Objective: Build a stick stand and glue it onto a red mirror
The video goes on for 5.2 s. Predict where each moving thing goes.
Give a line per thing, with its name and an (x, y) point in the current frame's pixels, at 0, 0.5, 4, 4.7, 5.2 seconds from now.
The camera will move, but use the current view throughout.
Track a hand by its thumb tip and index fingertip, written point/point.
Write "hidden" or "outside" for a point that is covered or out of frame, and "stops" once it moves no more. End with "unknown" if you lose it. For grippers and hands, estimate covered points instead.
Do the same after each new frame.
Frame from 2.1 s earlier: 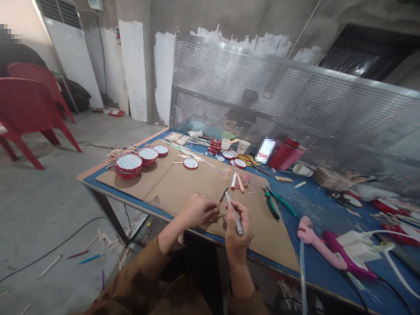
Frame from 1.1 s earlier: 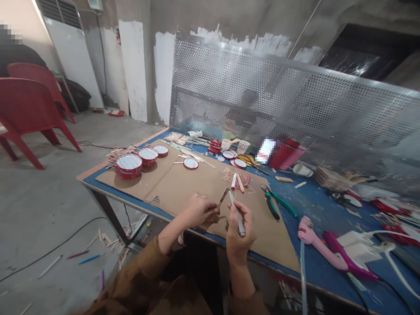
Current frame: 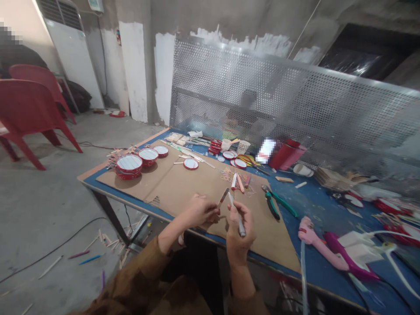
wooden craft stick colored dark red: (223, 199) (221, 197) (218, 193) stops
white marker pen: (238, 214) (237, 211) (242, 196) stops
right hand: (232, 209)/(232, 204) (234, 206)/(230, 200) (235, 184)/(233, 185) stops

